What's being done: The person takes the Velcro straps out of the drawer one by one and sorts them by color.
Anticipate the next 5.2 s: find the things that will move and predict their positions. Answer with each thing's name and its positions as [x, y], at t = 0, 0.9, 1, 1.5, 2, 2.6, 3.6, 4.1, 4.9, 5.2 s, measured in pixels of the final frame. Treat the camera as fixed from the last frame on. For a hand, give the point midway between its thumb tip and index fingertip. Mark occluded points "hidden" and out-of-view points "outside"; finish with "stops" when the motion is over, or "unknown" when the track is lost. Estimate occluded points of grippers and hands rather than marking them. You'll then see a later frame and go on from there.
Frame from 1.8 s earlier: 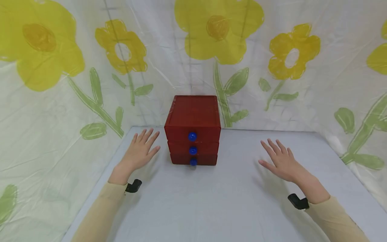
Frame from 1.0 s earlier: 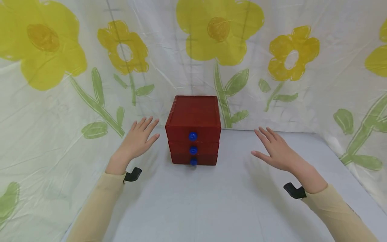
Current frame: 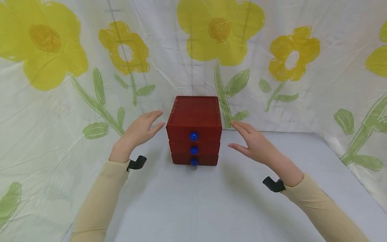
red drawer with blue knob: [194, 134] [194, 134] [194, 134] [194, 134] [194, 134] [194, 133] [193, 137] [193, 140] [193, 144] [193, 146]
left hand: [161, 118] [168, 118] stops
right hand: [229, 136] [203, 140] [201, 141] [194, 142] [192, 140] [191, 139] [190, 145] [190, 151] [190, 159] [190, 162]

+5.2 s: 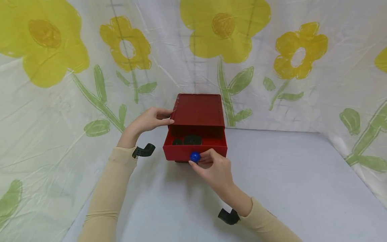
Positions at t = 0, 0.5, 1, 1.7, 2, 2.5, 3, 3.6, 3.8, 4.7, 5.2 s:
right hand: [192, 161] [193, 166] [193, 169] [193, 171] [192, 172] [197, 171] [206, 160] [208, 142] [206, 140] [191, 144] [189, 147]

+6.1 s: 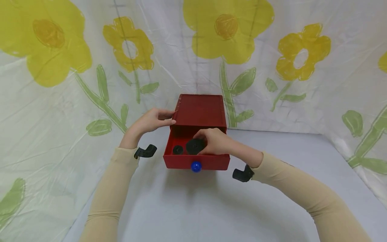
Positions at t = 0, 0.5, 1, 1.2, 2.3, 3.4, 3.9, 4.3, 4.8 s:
large black Velcro roll: [196, 147] [201, 143] [210, 139] [214, 137] [239, 132] [252, 141] [251, 144] [250, 147] [249, 150]
right hand: [193, 146] [198, 143] [207, 139] [211, 137] [235, 133] [249, 141] [248, 144] [248, 147] [247, 150]

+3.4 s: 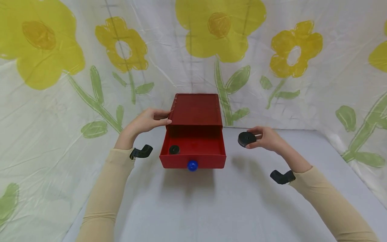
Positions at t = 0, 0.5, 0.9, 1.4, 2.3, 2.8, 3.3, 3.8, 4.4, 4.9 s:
large black Velcro roll: [247, 139] [246, 142] [246, 145] [245, 148] [243, 153] stops
right hand: [244, 139] [244, 142] [244, 145] [243, 148] [241, 153] [242, 153] [246, 149] [250, 143] [246, 136] [235, 132]

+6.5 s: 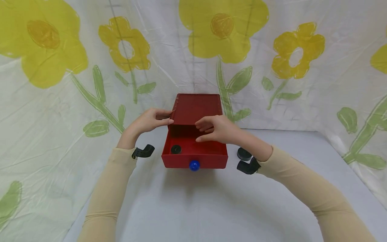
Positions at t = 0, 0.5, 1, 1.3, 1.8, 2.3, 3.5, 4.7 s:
small black Velcro roll: [176, 149] [176, 149] [176, 149] [176, 149] [176, 149] [175, 150] [182, 144] [206, 137]

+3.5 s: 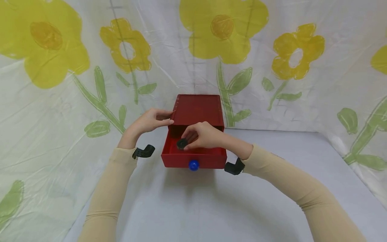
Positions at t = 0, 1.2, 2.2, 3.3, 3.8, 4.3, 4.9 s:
small black Velcro roll: [182, 144] [207, 137] [227, 130] [253, 139] [258, 145] [258, 148] [258, 153]
right hand: [181, 145] [205, 138] [226, 132] [252, 140] [257, 146] [257, 149] [256, 154]

